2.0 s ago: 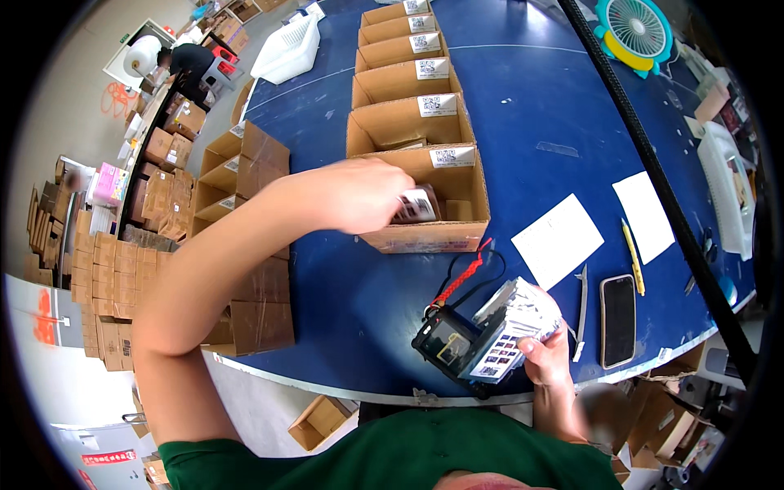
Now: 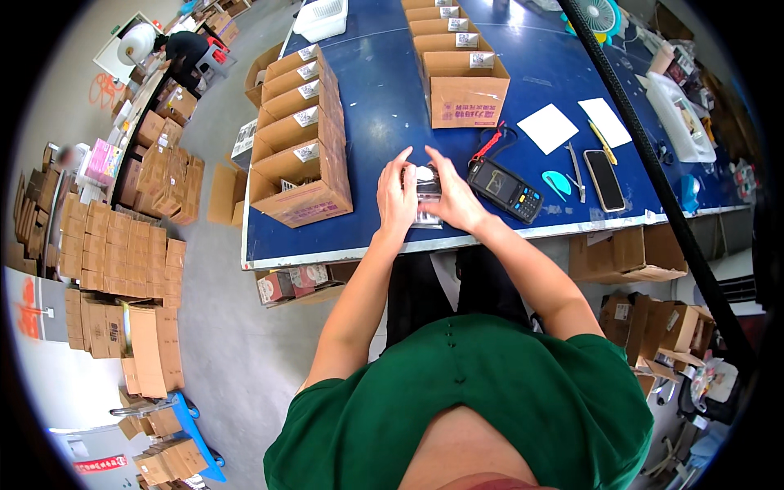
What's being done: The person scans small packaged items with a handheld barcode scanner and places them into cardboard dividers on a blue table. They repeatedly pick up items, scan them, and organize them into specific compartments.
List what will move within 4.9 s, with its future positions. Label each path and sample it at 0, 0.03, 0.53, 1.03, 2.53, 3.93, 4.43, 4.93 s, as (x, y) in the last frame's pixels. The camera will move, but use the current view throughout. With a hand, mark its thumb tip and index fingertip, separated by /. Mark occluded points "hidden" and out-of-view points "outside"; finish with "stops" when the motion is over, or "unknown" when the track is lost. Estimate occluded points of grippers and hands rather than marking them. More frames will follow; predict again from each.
pile of small white packets: (426, 196) (427, 196) (424, 168) (421, 165) (409, 163) (414, 174) stops
stack of clear-wrapped card packets: hidden hidden hidden hidden hidden (430, 284) (439, 328) (441, 333)
single white printed packet: (426, 220) (427, 223) (425, 249) (418, 243) (415, 215) hidden hidden hidden
left hand: (413, 165)/(411, 150) (416, 164)/(414, 150) (427, 155)/(412, 147) (421, 138)/(405, 128) (403, 233)/(411, 216) (432, 274)/(456, 269) (444, 336)/(463, 322) (449, 357)/(456, 322)
right hand: (421, 206)/(429, 148) (422, 205)/(429, 148) (426, 190)/(435, 142) (429, 246)/(427, 229) (428, 182)/(423, 155) (454, 269)/(441, 251) (467, 324)/(461, 319) (471, 337)/(467, 331)

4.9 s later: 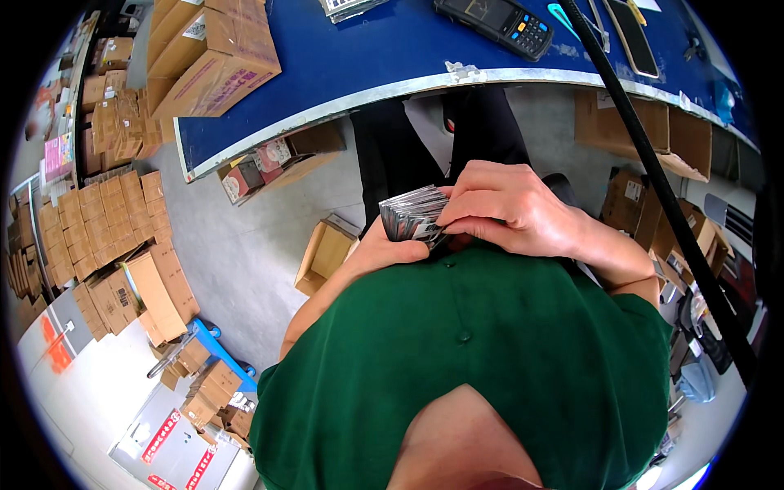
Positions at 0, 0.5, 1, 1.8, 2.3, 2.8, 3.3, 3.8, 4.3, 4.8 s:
left hand: (428, 252)/(439, 196) (415, 243)/(423, 202) (414, 245)/(442, 203) (424, 251)/(442, 198) (429, 244)/(442, 199) (414, 240)/(428, 204) (422, 251)/(433, 204) (412, 249)/(426, 200) (409, 238)/(417, 204) (410, 240)/(418, 201)
right hand: (458, 224)/(450, 217) (453, 231)/(447, 226) (455, 207)/(447, 200) (460, 219)/(457, 217) (464, 225)/(461, 217) (458, 222)/(453, 214) (451, 223)/(448, 217) (447, 223)/(444, 217) (448, 225)/(448, 220) (443, 228)/(444, 220)

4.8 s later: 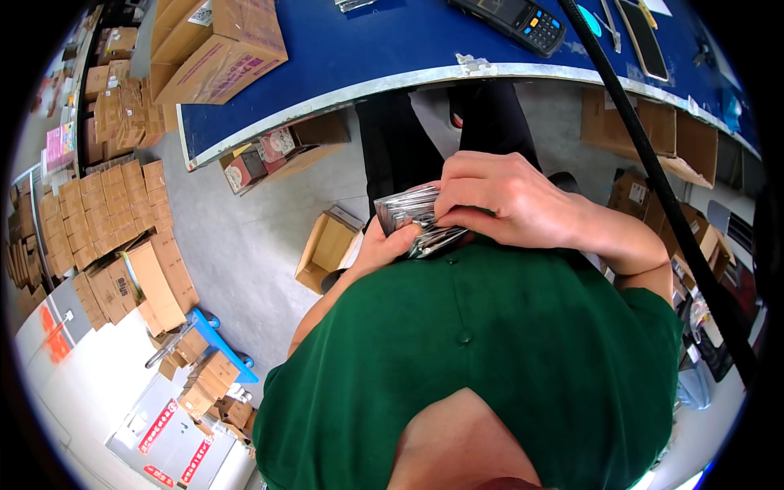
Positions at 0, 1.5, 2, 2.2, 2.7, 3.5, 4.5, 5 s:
left hand: (415, 233)/(425, 195) (439, 255)/(446, 191) (413, 220)/(421, 196) (412, 223)/(421, 203) (421, 243)/(427, 212) (420, 226)/(429, 206) (417, 242)/(427, 199) (426, 255)/(436, 200)
right hand: (451, 222)/(452, 214) (461, 210)/(458, 205) (461, 227)/(456, 220) (459, 227)/(454, 218) (455, 221)/(456, 214) (458, 213)/(462, 206) (456, 227)/(453, 220) (457, 237)/(451, 227)

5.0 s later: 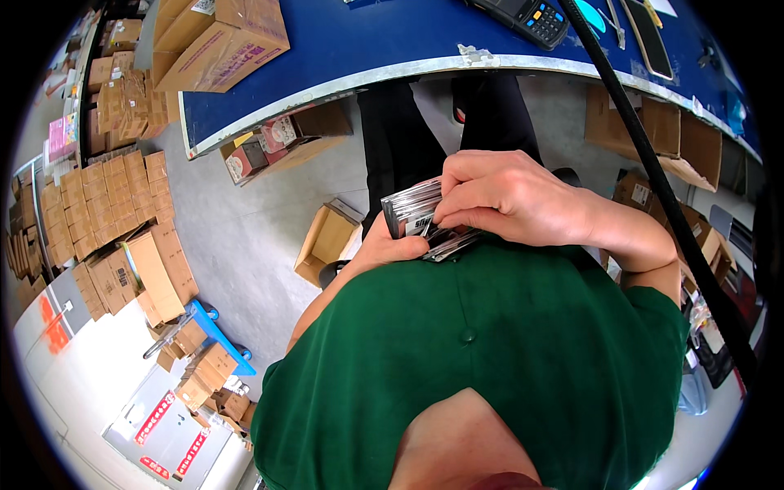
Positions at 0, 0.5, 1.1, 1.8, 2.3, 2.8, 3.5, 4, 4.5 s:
stack of clear-wrapped card packets: (424, 218) (426, 219) (422, 214) (426, 212) (425, 214) (420, 215) (421, 218) (428, 216) (428, 192)
left hand: (424, 245)/(435, 190) (420, 235)/(444, 186) (423, 230)/(439, 188) (409, 192)/(436, 191) (393, 193)/(440, 189) (410, 217)/(429, 192) (410, 209)/(446, 192) (410, 203)/(427, 196) (414, 171)/(433, 175)
right hand: (455, 226)/(449, 216) (462, 201)/(460, 196) (464, 217)/(459, 210) (465, 201)/(432, 178) (458, 212)/(445, 205) (451, 206)/(445, 198) (459, 194)/(453, 183) (463, 212)/(457, 207) (445, 192)/(443, 178)

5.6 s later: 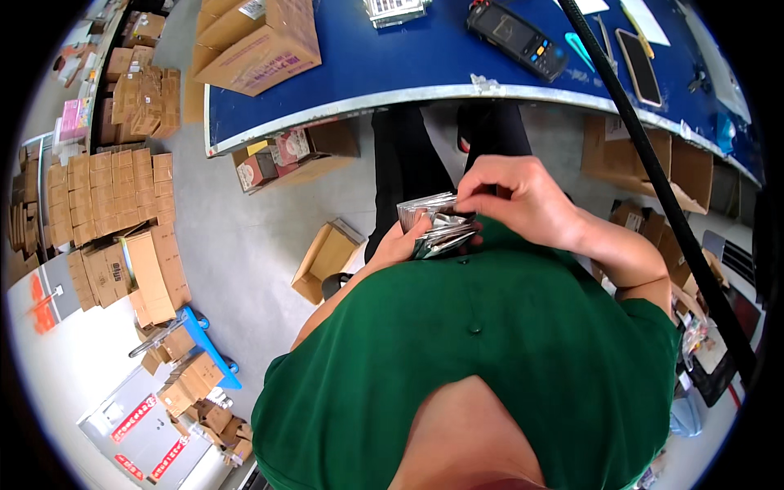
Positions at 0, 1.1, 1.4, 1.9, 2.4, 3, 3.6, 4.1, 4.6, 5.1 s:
stack of clear-wrapped card packets: (436, 225) (432, 227) (420, 214) (438, 218) (432, 226) stops
left hand: (420, 215)/(452, 211) (419, 218)/(433, 208) (415, 216)/(413, 204) (415, 216)/(422, 203) (417, 215)/(432, 210) (417, 225)/(437, 208) (423, 230)/(437, 207) (414, 215)/(431, 208) stops
right hand: (466, 207)/(464, 202) (454, 208)/(451, 200) (454, 217)/(450, 212) (465, 191)/(462, 190) (462, 217)/(452, 211) (453, 226)/(451, 218) (460, 209)/(458, 201) (460, 220)/(454, 213) (454, 220)/(451, 211) (455, 223)/(457, 215)

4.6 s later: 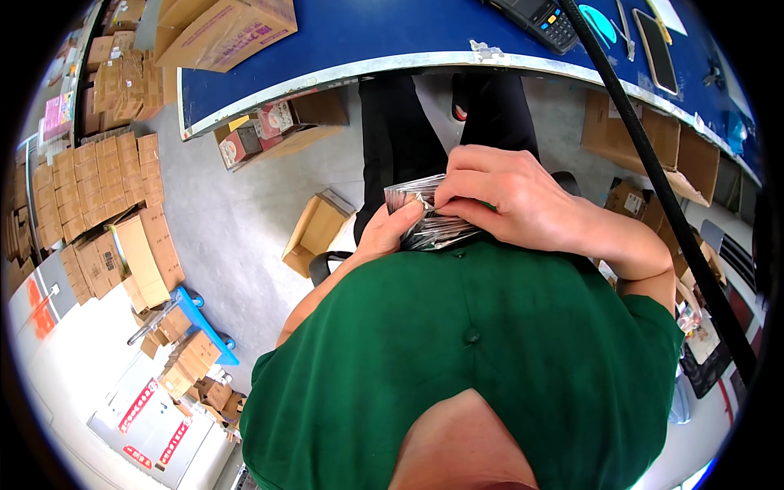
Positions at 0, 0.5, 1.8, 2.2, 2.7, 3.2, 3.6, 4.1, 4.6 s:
left hand: (411, 204)/(431, 190) (410, 202)/(431, 190) (409, 200)/(422, 187) (412, 217)/(429, 193) (405, 210)/(432, 188) (405, 224)/(430, 187) (412, 226)/(431, 192) (400, 206)/(429, 192) (403, 218)/(423, 189)
right hand: (454, 209)/(451, 200) (455, 212)/(457, 204) (468, 204)/(467, 198) (471, 203)/(473, 200) (462, 226)/(456, 215) (454, 215)/(451, 204) stops

